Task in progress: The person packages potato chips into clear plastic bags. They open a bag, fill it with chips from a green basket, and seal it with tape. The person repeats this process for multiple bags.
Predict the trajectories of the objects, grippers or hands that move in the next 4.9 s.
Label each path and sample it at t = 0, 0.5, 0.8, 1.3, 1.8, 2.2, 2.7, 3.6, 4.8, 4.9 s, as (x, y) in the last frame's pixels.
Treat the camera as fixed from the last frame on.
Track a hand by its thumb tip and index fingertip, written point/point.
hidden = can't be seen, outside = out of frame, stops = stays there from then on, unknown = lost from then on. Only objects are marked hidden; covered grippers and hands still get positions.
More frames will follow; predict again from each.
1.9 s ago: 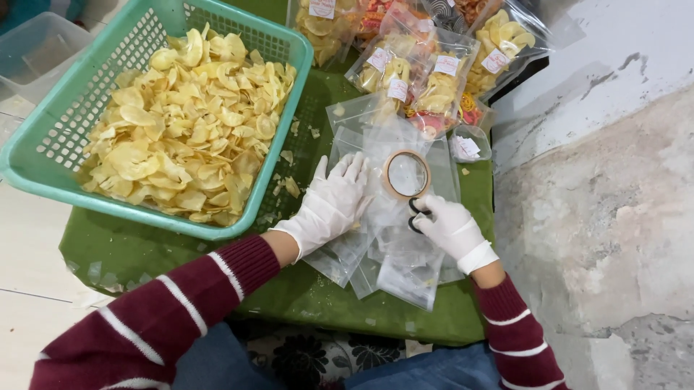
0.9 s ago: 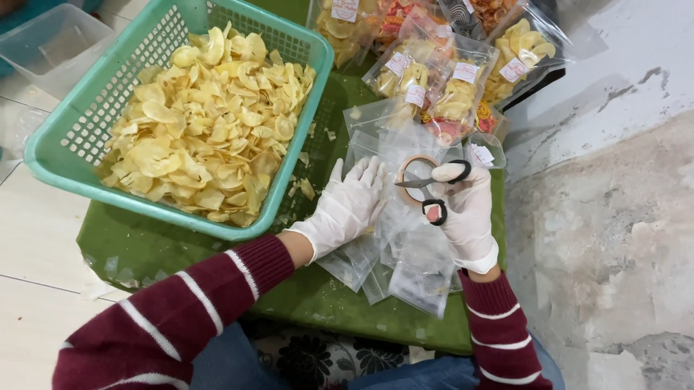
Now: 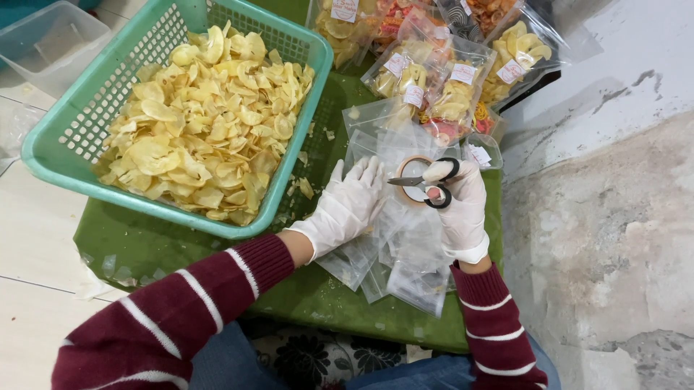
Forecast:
black-handled scissors: (430, 182) (431, 179) (444, 178) (481, 175) (479, 204) (459, 220) (463, 221) (480, 228) stops
small labeled bag of chips: hidden hidden hidden hidden hidden (360, 191) (362, 194) (396, 176) (375, 187) (375, 187)
left hand: (383, 200)/(385, 170) (383, 200)/(384, 170) (381, 199)/(383, 170) (380, 201)/(386, 177) (383, 200)/(386, 178) (349, 152)/(335, 135) (369, 175)/(330, 140) (406, 180)/(365, 119) (375, 162)/(371, 163) (375, 163)/(371, 164)
right hand: (424, 186)/(433, 169) (430, 183)/(436, 172) (438, 175)/(449, 171) (494, 168)/(496, 164) (459, 206)/(459, 189) (446, 226)/(447, 214) (419, 198)/(424, 181) (398, 171)/(411, 145) (382, 180)/(394, 163) (391, 177)/(402, 166)

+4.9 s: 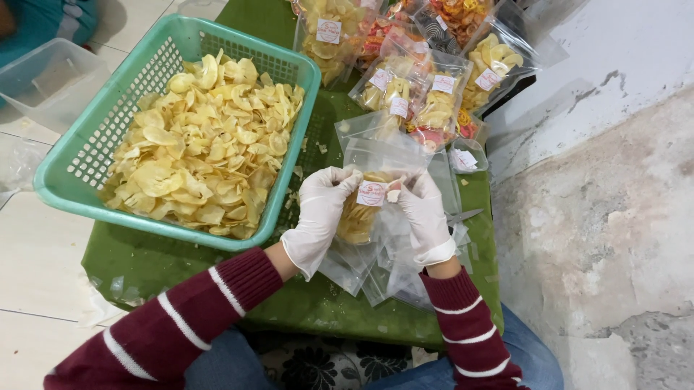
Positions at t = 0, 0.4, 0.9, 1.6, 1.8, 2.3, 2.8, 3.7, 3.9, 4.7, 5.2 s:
small labeled bag of chips: (367, 195) (390, 180) (371, 146) (419, 52) stops
empty clear zip bag: (349, 260) (349, 260) (349, 260) (349, 260) (349, 260) (349, 260) (349, 260) (349, 260) (349, 260) (359, 222) (385, 182)
left hand: (366, 173)/(362, 175) (385, 185)/(361, 162) (376, 170)/(365, 176) (382, 196)/(367, 178) (382, 196)/(369, 178) (384, 179)/(374, 161) (388, 173)/(385, 187) (379, 189)/(371, 194) (377, 186)/(371, 190) (351, 213)/(341, 173) (355, 165)/(360, 166)
right hand: (381, 185)/(391, 174) (414, 173)/(420, 169) (363, 203)/(374, 175) (427, 71)/(431, 71) (426, 66)/(428, 72) (409, 136)/(415, 107) (368, 183)/(381, 146) (386, 194)/(389, 165) (415, 181)/(414, 158) (431, 165)/(441, 162) (419, 167)/(426, 154)

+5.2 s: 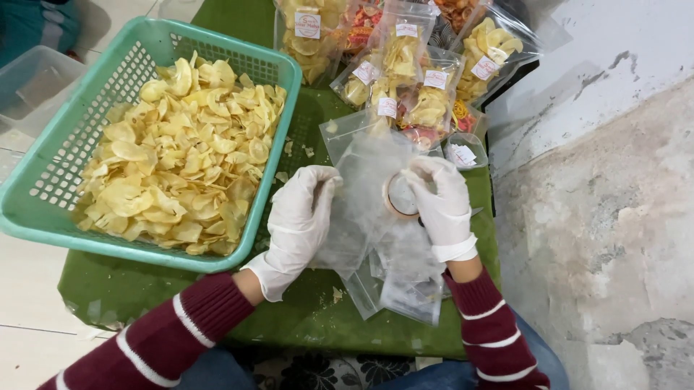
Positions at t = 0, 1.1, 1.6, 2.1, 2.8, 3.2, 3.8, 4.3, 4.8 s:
empty clear zip bag: (358, 204) (351, 150) (342, 162) (338, 159) (339, 159) (324, 163) (326, 161) (320, 132) (328, 149)
left hand: (332, 179)/(337, 180) (362, 196)/(354, 159) (356, 189)/(357, 166) (341, 176)/(353, 174) (342, 176)/(355, 175) (338, 190)/(346, 196) (339, 188)/(346, 196) (344, 188)/(341, 195) (331, 190)/(323, 205)
right hand: (405, 174)/(412, 160) (393, 160)/(396, 161) (348, 189)/(343, 166) (341, 188)/(339, 168) (341, 198)/(349, 162) (358, 190)/(358, 165) (350, 189)/(349, 173) (350, 183)/(354, 183) (367, 182)/(367, 191)

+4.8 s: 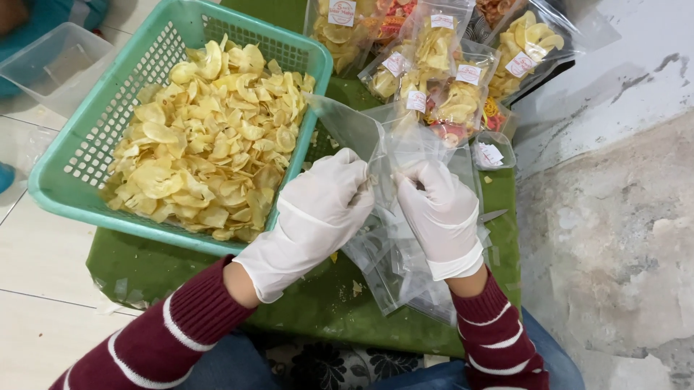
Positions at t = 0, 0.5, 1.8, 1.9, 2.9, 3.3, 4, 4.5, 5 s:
empty clear zip bag: (360, 141) (349, 116) (371, 144) (370, 139) (367, 143) (389, 142) (357, 128) (362, 144) (398, 143)
left hand: (364, 182)/(354, 197) (367, 199)/(357, 203) (363, 187)/(342, 202) (352, 182)/(335, 199) (339, 156)/(356, 128) (352, 167)/(358, 132) (352, 165)/(369, 147) (372, 186)/(399, 158) (369, 175)/(368, 148)
right hand: (399, 176)/(399, 186) (380, 180)/(393, 144) (367, 174)/(401, 160) (378, 167)/(375, 177) (375, 171)/(367, 171) (381, 190)/(366, 188) (361, 193)/(363, 173) (354, 210)/(357, 174) (382, 198)/(382, 134)

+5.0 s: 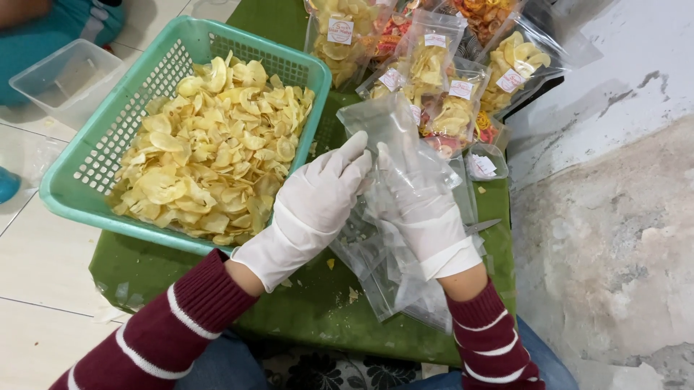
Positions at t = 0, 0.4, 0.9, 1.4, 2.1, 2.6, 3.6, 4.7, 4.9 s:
empty clear zip bag: (393, 152) (400, 165) (395, 146) (393, 141) (390, 146) (386, 152) (389, 155) (405, 174) (403, 171)
left hand: (365, 182)/(364, 156) (368, 190)/(354, 125) (337, 153)/(333, 132) (334, 147)/(326, 122) (329, 149)/(324, 150) (319, 153)/(314, 159) (330, 139)/(336, 143) (347, 163)/(341, 165) (335, 152)/(331, 161)
right hand: (378, 205)/(377, 143) (409, 209)/(414, 146) (430, 176)/(436, 127) (442, 163)/(431, 125) (437, 162)/(425, 127) (426, 168)/(417, 129) (429, 175)/(425, 129) (464, 187)/(452, 148) (455, 188)/(443, 143)

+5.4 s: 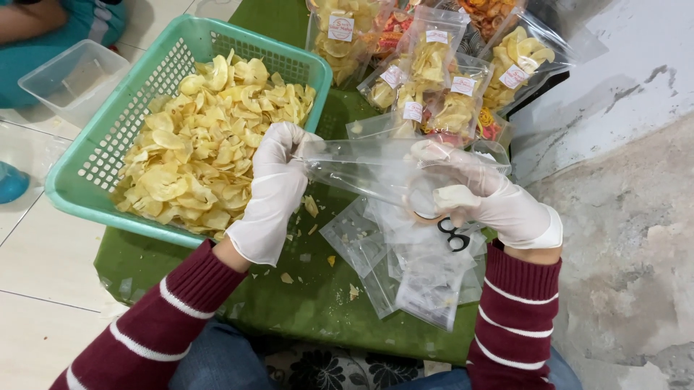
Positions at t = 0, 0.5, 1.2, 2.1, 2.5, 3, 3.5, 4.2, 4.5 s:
empty clear zip bag: (390, 171) (398, 154) (396, 162) (397, 165) (398, 166) (402, 145) (405, 155) (397, 155) (396, 161)
left hand: (317, 137)/(314, 146) (322, 132)/(326, 135) (329, 143)/(327, 145) (326, 134)/(326, 144) (330, 138)/(328, 150) (302, 122)/(316, 119) (335, 149)/(335, 164) (322, 136)/(327, 135) (326, 141)/(325, 149)
right hand: (435, 190)/(423, 141) (443, 183)/(436, 131) (429, 180)/(428, 134) (428, 190)/(426, 145) (425, 195)/(425, 145) (450, 178)/(440, 134) (476, 170)/(441, 149) (458, 177)/(441, 141) (440, 176)/(430, 140)

